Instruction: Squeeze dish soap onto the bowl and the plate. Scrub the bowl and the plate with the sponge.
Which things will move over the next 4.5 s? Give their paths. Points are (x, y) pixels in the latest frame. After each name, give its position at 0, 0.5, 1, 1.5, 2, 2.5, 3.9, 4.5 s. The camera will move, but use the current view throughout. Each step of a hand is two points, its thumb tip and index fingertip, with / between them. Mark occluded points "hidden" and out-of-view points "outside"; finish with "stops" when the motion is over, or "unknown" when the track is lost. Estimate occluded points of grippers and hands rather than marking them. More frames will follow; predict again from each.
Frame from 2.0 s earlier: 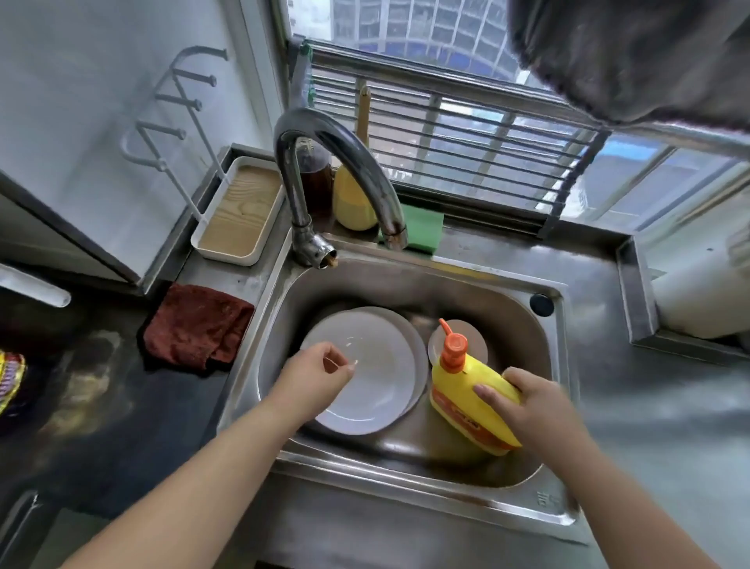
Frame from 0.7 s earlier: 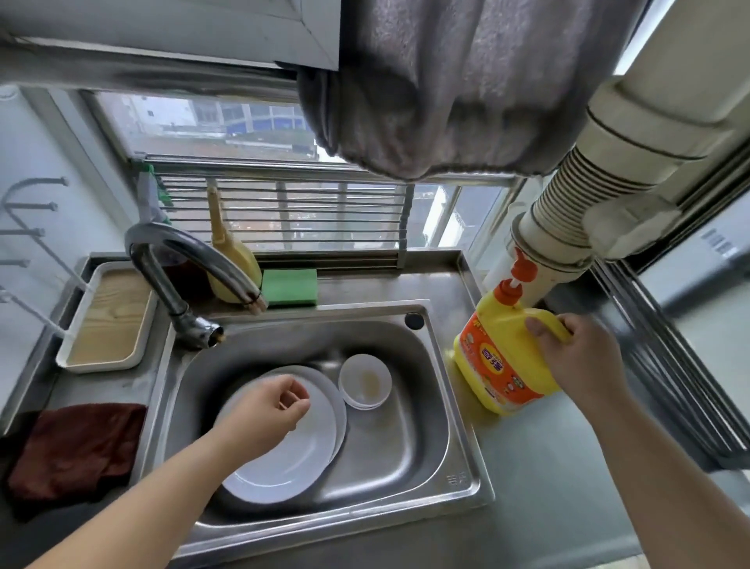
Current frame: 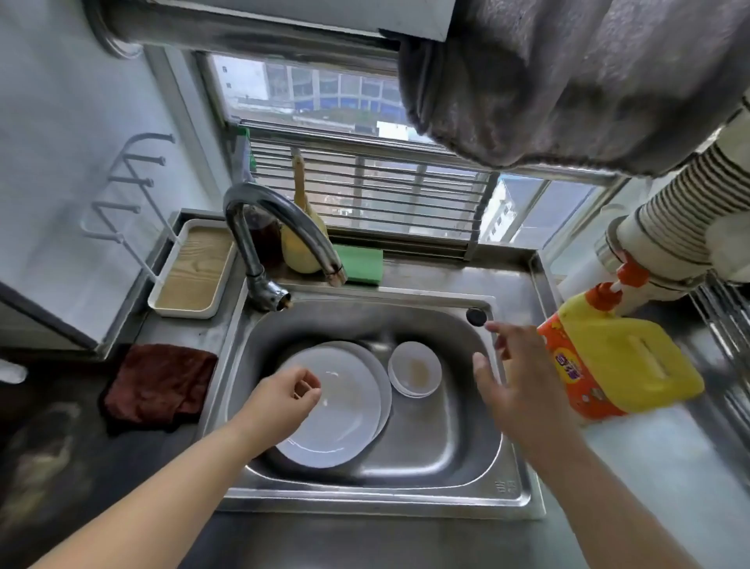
green sponge: (360, 264) (360, 264) (360, 264) (360, 264) (359, 265) (375, 354) (442, 421) (417, 390)
small white bowl: (415, 367) (415, 367) (415, 367) (415, 367) (415, 367) (415, 367) (415, 367) (390, 376)
left hand: (320, 386)/(320, 390) (232, 381)/(236, 371) (250, 353)/(255, 342) (324, 329)/(327, 320) (318, 335)/(321, 328) (341, 355)/(337, 338) (397, 366)/(384, 363) (371, 386)/(378, 360)
right hand: (476, 354)/(486, 327) (321, 384)/(318, 367) (320, 342)/(319, 324) (358, 285)/(371, 243) (368, 281)/(377, 252) (385, 377)/(381, 328) (434, 402)/(447, 394) (411, 397)/(416, 368)

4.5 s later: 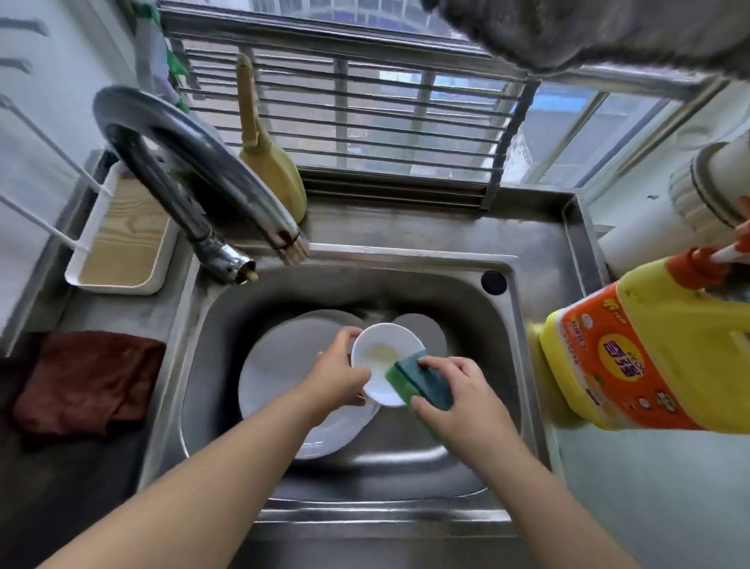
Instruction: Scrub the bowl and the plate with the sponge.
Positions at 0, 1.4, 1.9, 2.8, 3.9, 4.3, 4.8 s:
green sponge: (420, 382) (354, 385) (339, 375) (365, 370) (350, 378) (344, 402) (400, 411)
small white bowl: (386, 361) (337, 372) (338, 393) (337, 365) (325, 376) (350, 359) (320, 394)
left hand: (362, 373)/(371, 341) (321, 403)/(323, 342) (303, 398)/(342, 347) (316, 380)/(335, 338) (287, 377)/(333, 353) (323, 380)/(334, 321) (288, 401)/(308, 350)
right hand: (412, 392)/(419, 352) (368, 473)/(359, 429) (369, 378)/(358, 371) (394, 430)/(375, 393) (398, 417)/(363, 383) (331, 429)/(326, 369) (378, 417)/(402, 397)

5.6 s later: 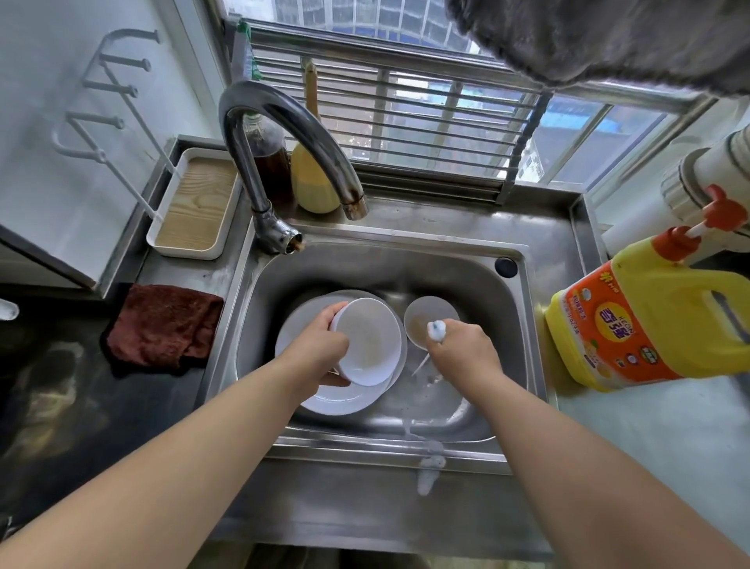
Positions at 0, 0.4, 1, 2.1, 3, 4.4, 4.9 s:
green sponge: (437, 332) (431, 346) (376, 350) (415, 301) (381, 345) (393, 343) (418, 299)
small white bowl: (366, 341) (367, 338) (368, 332) (393, 349) (378, 314) (392, 320) (376, 331)
left hand: (338, 349)/(357, 307) (341, 349)/(355, 306) (348, 316)/(362, 302) (359, 348)/(395, 311) (348, 329)/(373, 280) (371, 339)/(382, 292) (349, 322)/(400, 304)
right hand: (437, 326)/(441, 347) (420, 360)/(443, 329) (403, 386)/(371, 365) (417, 335)/(405, 339) (396, 378)/(377, 347) (382, 381)/(383, 361) (410, 328)/(394, 321)

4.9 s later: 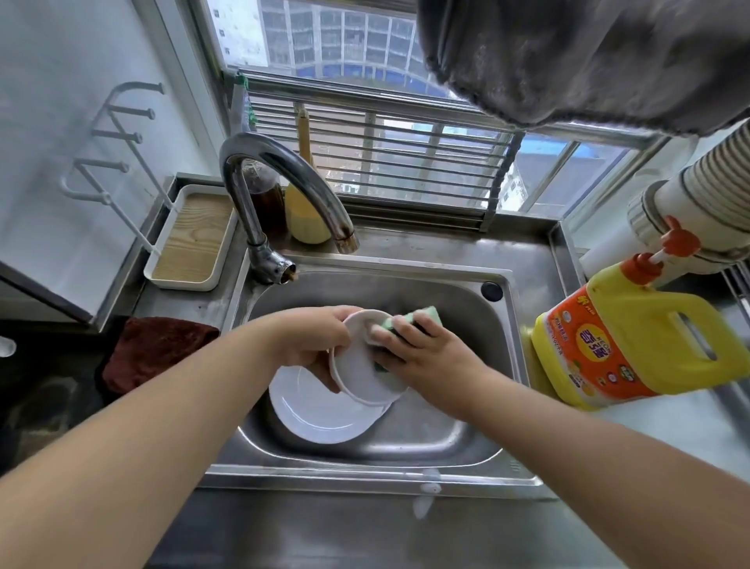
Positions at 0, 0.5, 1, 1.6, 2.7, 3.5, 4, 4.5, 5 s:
green sponge: (408, 325) (384, 378) (395, 364) (403, 341) (393, 378) (394, 374) (419, 397) (469, 344) (418, 308)
small white bowl: (368, 358) (369, 362) (387, 341) (380, 359) (380, 363) (382, 346) (392, 348) (395, 333) (391, 340)
left hand: (342, 350)/(391, 331) (336, 362)/(380, 328) (373, 367)/(375, 325) (349, 347)/(383, 337) (351, 372)/(379, 329) (349, 357)/(385, 313) (375, 315)/(376, 306) (391, 343)/(382, 346) (388, 332)/(393, 342)
right hand: (401, 353)/(385, 346) (398, 399)/(372, 374) (383, 408)/(382, 379) (418, 358)/(400, 352) (412, 405)/(391, 386) (397, 386)/(379, 371) (426, 393)/(429, 383) (468, 343)/(443, 289) (409, 309)/(402, 289)

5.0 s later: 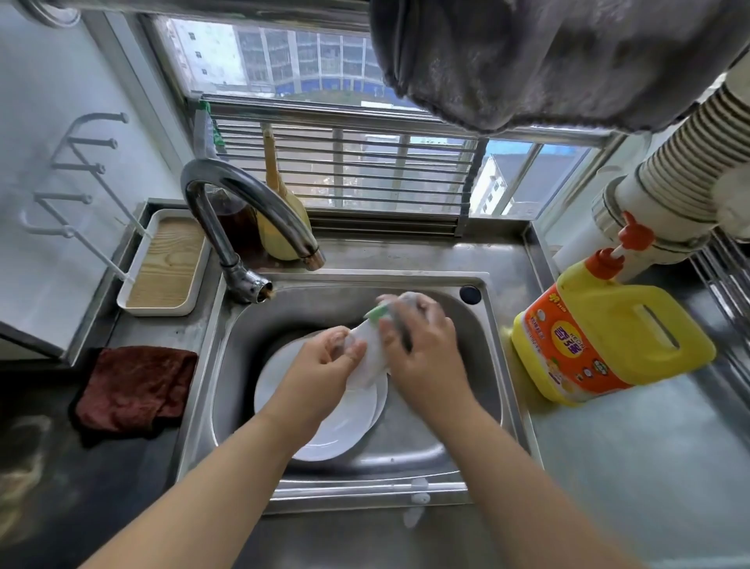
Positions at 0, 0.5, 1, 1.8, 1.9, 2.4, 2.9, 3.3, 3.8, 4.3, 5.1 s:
green sponge: (390, 318) (393, 303) (423, 329) (384, 323) (394, 333) (387, 331) (383, 304) (404, 337) (407, 330) (409, 302) (424, 341)
small white bowl: (367, 352) (369, 355) (377, 332) (356, 317) (360, 324) (358, 333) (371, 363) (359, 332) (371, 349) (360, 322) (377, 320)
left hand: (363, 344)/(369, 354) (367, 343)/(377, 349) (350, 321)/(369, 316) (355, 328)/(374, 321) (349, 328)/(368, 325) (362, 348)/(367, 355) (359, 373)/(370, 371) (332, 335)/(350, 326) (351, 339)/(363, 338) (343, 323)/(356, 320) (365, 330)/(365, 332)
right hand: (380, 320)/(375, 300) (387, 296)/(380, 293) (423, 297)/(406, 297) (371, 337)/(379, 283) (388, 355)/(397, 299) (373, 334)/(378, 321) (377, 300)/(378, 306) (383, 342)/(397, 321) (389, 332)/(396, 311) (392, 303)/(395, 280) (418, 302)/(403, 306)

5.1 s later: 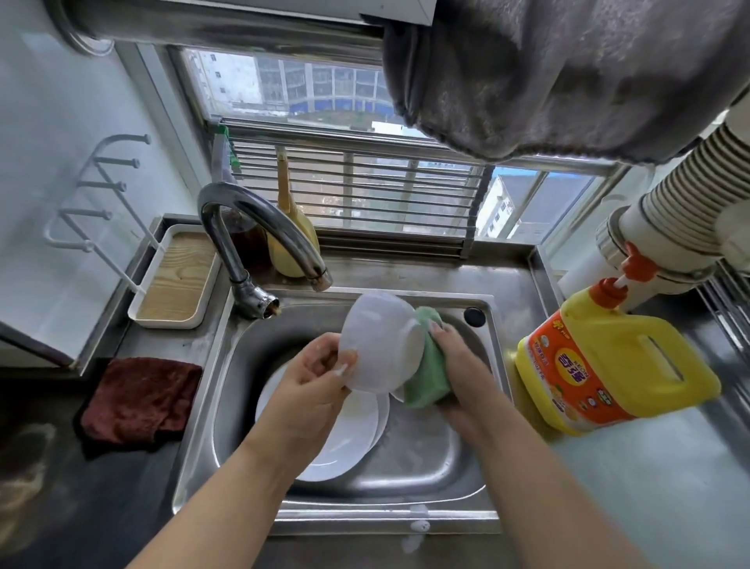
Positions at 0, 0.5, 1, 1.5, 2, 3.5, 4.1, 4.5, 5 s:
green sponge: (427, 364) (442, 359) (416, 317) (419, 363) (441, 360) (486, 394) (490, 384) (472, 393) (425, 380)
small white bowl: (381, 343) (384, 370) (377, 356) (372, 345) (386, 357) (412, 427) (417, 442) stops
small white bowl: (414, 379) (414, 379) (414, 379) (414, 379) (414, 379) (414, 379) (414, 379) (414, 379) (397, 369)
left hand: (369, 352)/(368, 354) (371, 343)/(386, 348) (377, 367)/(388, 358) (352, 335)/(373, 335) (362, 355)/(373, 355) (396, 451)/(405, 453) (393, 385)/(388, 383) (385, 384)/(382, 383) (373, 388)/(373, 364)
right hand: (421, 324)/(406, 327) (428, 335)/(423, 321) (399, 316)/(402, 308) (415, 348)/(422, 332) (434, 340)/(432, 332) (482, 368)/(479, 359) (486, 360)/(481, 350) (469, 369)/(466, 361) (421, 388)/(420, 350)

